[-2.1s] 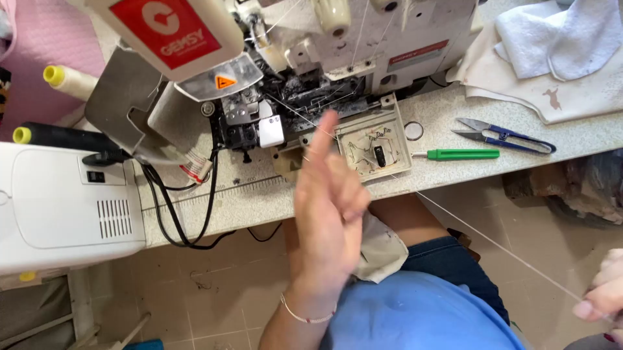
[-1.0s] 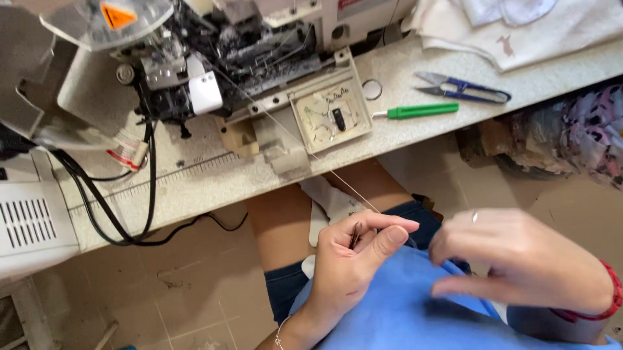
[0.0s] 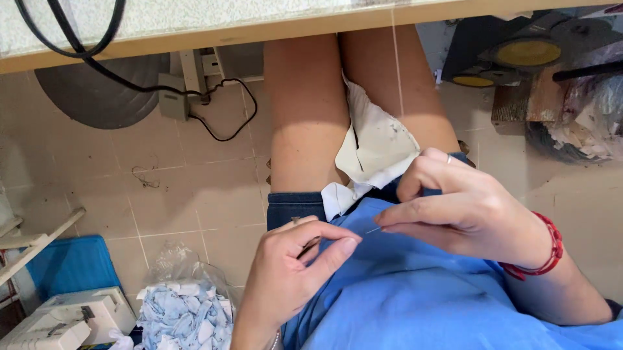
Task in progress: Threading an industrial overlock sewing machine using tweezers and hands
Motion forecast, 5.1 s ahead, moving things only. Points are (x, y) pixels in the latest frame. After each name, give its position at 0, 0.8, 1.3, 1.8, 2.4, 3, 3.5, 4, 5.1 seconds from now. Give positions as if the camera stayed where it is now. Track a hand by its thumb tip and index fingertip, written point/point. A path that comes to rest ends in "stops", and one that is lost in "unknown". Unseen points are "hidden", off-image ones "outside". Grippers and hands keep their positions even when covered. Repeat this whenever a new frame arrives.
metal tweezers: (308, 249) (278, 202) hidden hidden hidden hidden hidden hidden hidden
white thread strand: (397, 83) (468, 102) hidden hidden hidden hidden hidden hidden hidden
left hand: (351, 242)/(356, 243) (341, 190)/(343, 194) (247, 43)/(206, 50) unknown
right hand: (392, 226)/(382, 221) (478, 292)/(547, 237) unknown

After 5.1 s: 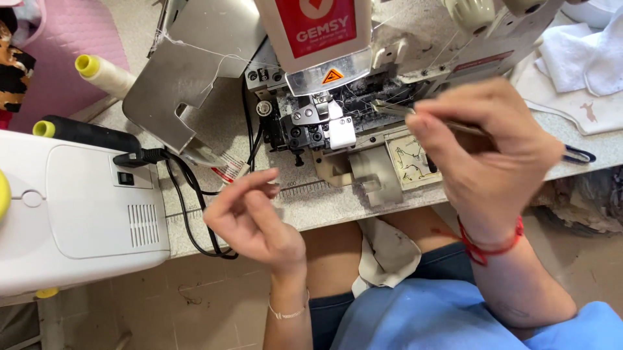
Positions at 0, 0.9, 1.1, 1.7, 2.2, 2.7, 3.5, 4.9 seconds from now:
metal tweezers: (428, 119) (384, 90) (381, 97) (375, 98) (300, 111) (276, 123) (273, 125) (270, 125)
left hand: (253, 194)/(245, 185) (239, 191)/(238, 180) stops
right hand: (413, 111)/(427, 106) (369, 65)/(382, 66) (367, 69)/(381, 72) (377, 75)/(404, 80) (368, 99)/(351, 102) (351, 120)/(340, 111) (342, 124)/(347, 122) (350, 132)/(351, 124)

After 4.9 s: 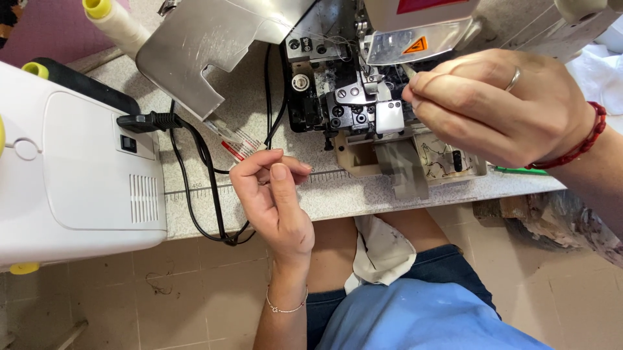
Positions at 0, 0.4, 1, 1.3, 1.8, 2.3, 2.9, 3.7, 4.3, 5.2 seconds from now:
metal tweezers: (410, 71) (448, 68) (612, 119) (620, 113) (620, 113) (620, 113) (620, 113) (620, 113) (620, 113) (402, 201)
green-handled screwdriver: (521, 170) (521, 170) (521, 170) (521, 170) (525, 167) (532, 161) (463, 61) (476, 72) (545, 160) (574, 156)
left hand: (278, 169)/(277, 157) (278, 170)/(277, 157) (295, 164)/(286, 155) (297, 161)/(289, 153) (296, 160)/(293, 152) (303, 158)/(294, 150) (299, 159)/(294, 151) (300, 159)/(295, 152) (307, 156)/(296, 149) (400, 192)/(427, 191)
right hand: (424, 110)/(423, 102) (460, 109)/(447, 98) (577, 114)/(601, 124) (545, 167)/(558, 145) (547, 142)/(548, 143) (558, 152)/(558, 160) (564, 45)/(496, 41) (540, 55)/(512, 55) (560, 159)/(549, 156) (566, 137)/(536, 153)

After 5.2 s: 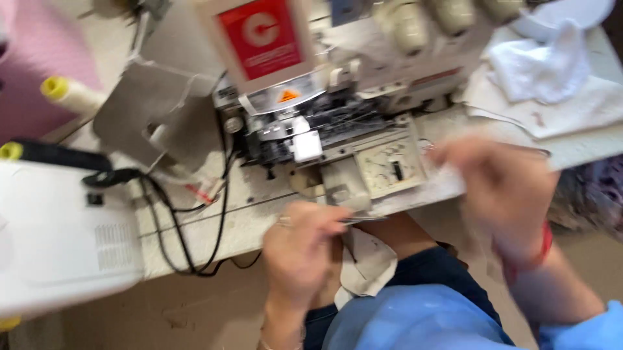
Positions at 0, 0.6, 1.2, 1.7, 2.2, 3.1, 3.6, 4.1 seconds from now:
metal tweezers: (346, 219) (306, 198) (310, 196) (332, 216) (337, 116) (316, 107) (308, 109) (310, 108)
left hand: (325, 215)/(344, 212) (288, 199)/(301, 194) (295, 195)/(309, 190) (320, 219)/(319, 206) (259, 191)/(257, 188) (222, 194)/(235, 188) stops

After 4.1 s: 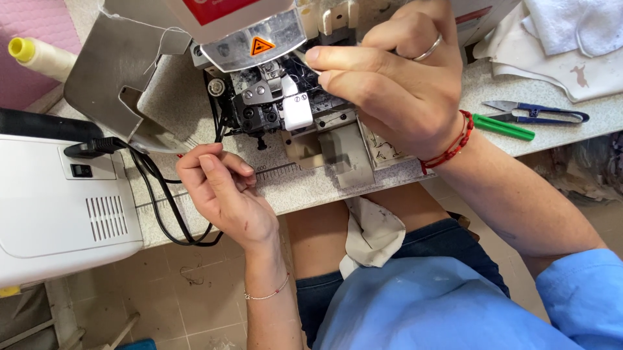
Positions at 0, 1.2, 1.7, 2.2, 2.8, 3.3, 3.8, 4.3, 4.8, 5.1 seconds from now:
metal tweezers: (304, 58) (485, 299) (543, 85) outside hidden hidden hidden hidden hidden hidden
left hand: (204, 162)/(220, 155) (436, 224)/(415, 170) (492, 237)/(497, 256) (415, 250)/(417, 241) (195, 166)/(209, 152) (197, 174)/(213, 160) (196, 178)/(211, 164) (199, 175)/(213, 163) (213, 144)/(216, 132) (237, 60)/(238, 72)
right hand: (345, 69)/(323, 79) (543, 321)/(566, 312) outside outside outside outside outside unknown

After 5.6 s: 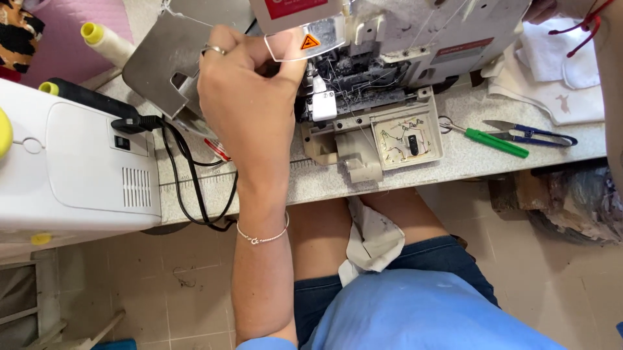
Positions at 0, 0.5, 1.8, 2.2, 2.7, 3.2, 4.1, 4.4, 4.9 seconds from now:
blue thread snips: (530, 133) (530, 133) (545, 126) (388, 122) (321, 81) (322, 83) (477, 107) (543, 118) (543, 118)
white needle thread: hidden hidden (301, 67) (289, 62) (296, 66) (299, 67) (362, 143) (355, 109) (358, 115)
left hand: (295, 38)/(290, 54) (286, 43)/(285, 63) (287, 81)/(273, 63) (286, 81)/(267, 60) (293, 83)/(276, 65) (298, 84)/(281, 68) (374, 209)/(387, 200) (318, 178)/(334, 164) (280, 25)/(265, 32)

